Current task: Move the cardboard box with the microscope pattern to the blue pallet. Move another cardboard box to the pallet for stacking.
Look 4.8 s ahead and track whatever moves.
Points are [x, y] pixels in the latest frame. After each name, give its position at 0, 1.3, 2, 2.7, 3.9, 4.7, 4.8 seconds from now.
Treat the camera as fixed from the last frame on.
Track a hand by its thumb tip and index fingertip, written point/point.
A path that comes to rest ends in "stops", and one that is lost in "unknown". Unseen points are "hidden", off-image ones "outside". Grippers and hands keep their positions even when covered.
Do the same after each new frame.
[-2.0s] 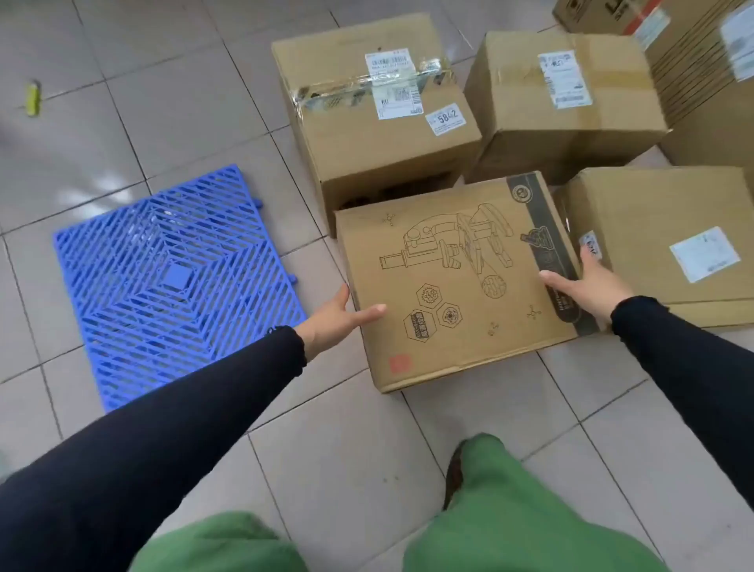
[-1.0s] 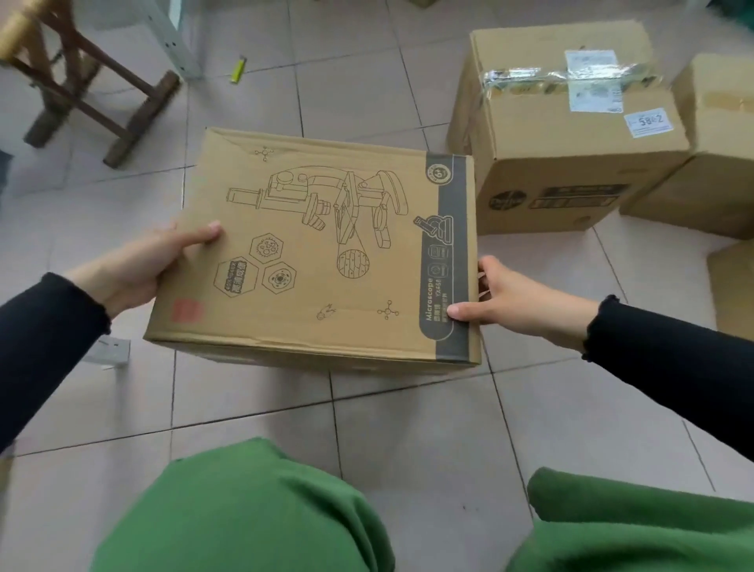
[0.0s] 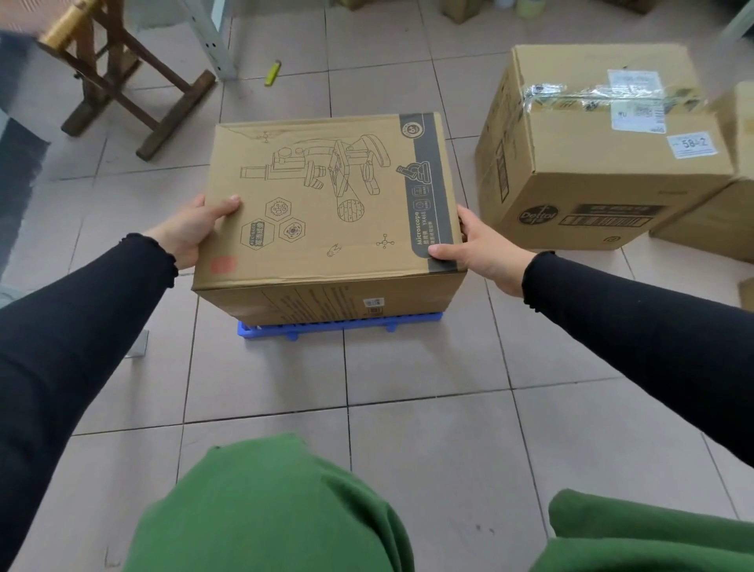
cardboard box with microscope drawing: [331, 219] [340, 300] stops
flat creased cardboard box with white label: [747, 295] [747, 295] outside outside [304, 131] [323, 151] [323, 151]
left hand: [239, 200]/[241, 197] outside outside outside [182, 83]/[165, 78] [300, 59]/outside [387, 53]/outside
right hand: [428, 251]/[435, 211] outside outside outside [448, 128]/[450, 103] [536, 138]/[560, 90] [595, 142]/[617, 95]

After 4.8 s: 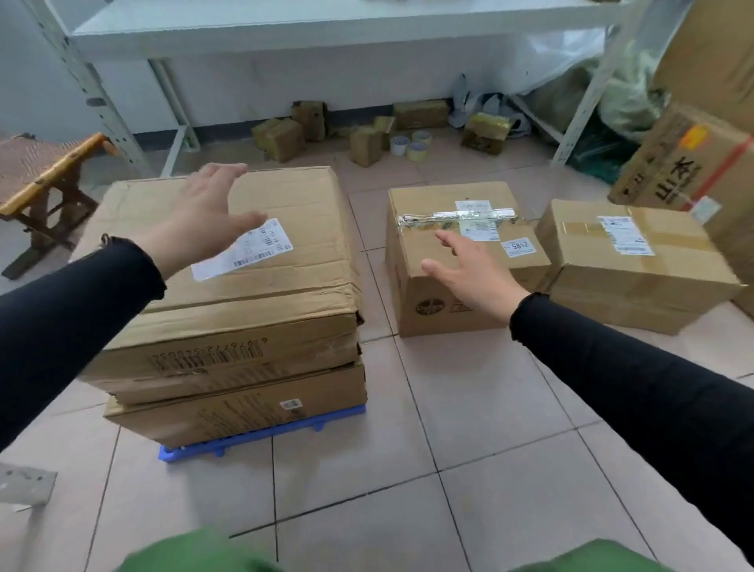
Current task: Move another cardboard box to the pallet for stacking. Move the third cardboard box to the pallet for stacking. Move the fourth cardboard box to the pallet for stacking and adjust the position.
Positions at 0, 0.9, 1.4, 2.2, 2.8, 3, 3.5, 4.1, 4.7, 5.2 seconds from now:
cardboard box with crossed brown tape: [636, 262] [636, 262] [634, 252] outside [200, 189] [213, 193] [207, 207] stops
Dettol cardboard box: [463, 250] [463, 250] [463, 250] [463, 250] [463, 250] [463, 250] [463, 250] [463, 250] [470, 253] [583, 121]
left hand: [265, 216]/[242, 167] [600, 265]/[577, 245] [581, 253]/[565, 250] outside outside outside outside [490, 254]/[478, 213] [440, 255]/[415, 252] [523, 82]/[485, 74]
right hand: [423, 259]/[437, 226] [739, 292]/outside [734, 263]/[734, 273] [552, 48]/[581, 21] [334, 196]/[338, 172] [338, 206]/[344, 180] [362, 235]/[381, 185] [553, 269]/[564, 230] [510, 295]/[524, 273] [650, 144]/[677, 121]

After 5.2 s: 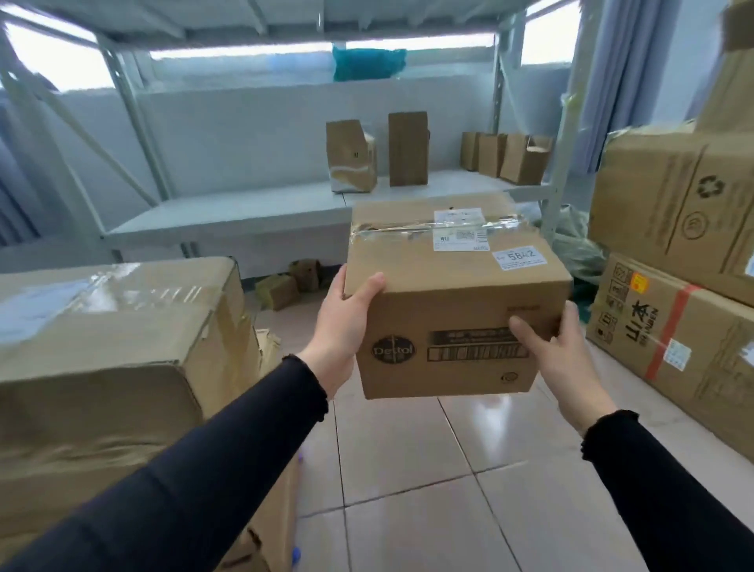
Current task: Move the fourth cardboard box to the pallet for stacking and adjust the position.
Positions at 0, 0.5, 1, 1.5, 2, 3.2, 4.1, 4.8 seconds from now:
Dettol cardboard box: [454, 295] [78, 36] outside outside outside outside stops
left hand: [379, 273]/[362, 263] outside outside outside outside outside outside outside
right hand: [513, 315]/[536, 293] [259, 54]/[299, 19] outside/[30, 105] [26, 245]/[91, 181] [126, 357]/[167, 288] [191, 487]/[210, 438] [195, 512]/[237, 443] [231, 554]/[245, 509]

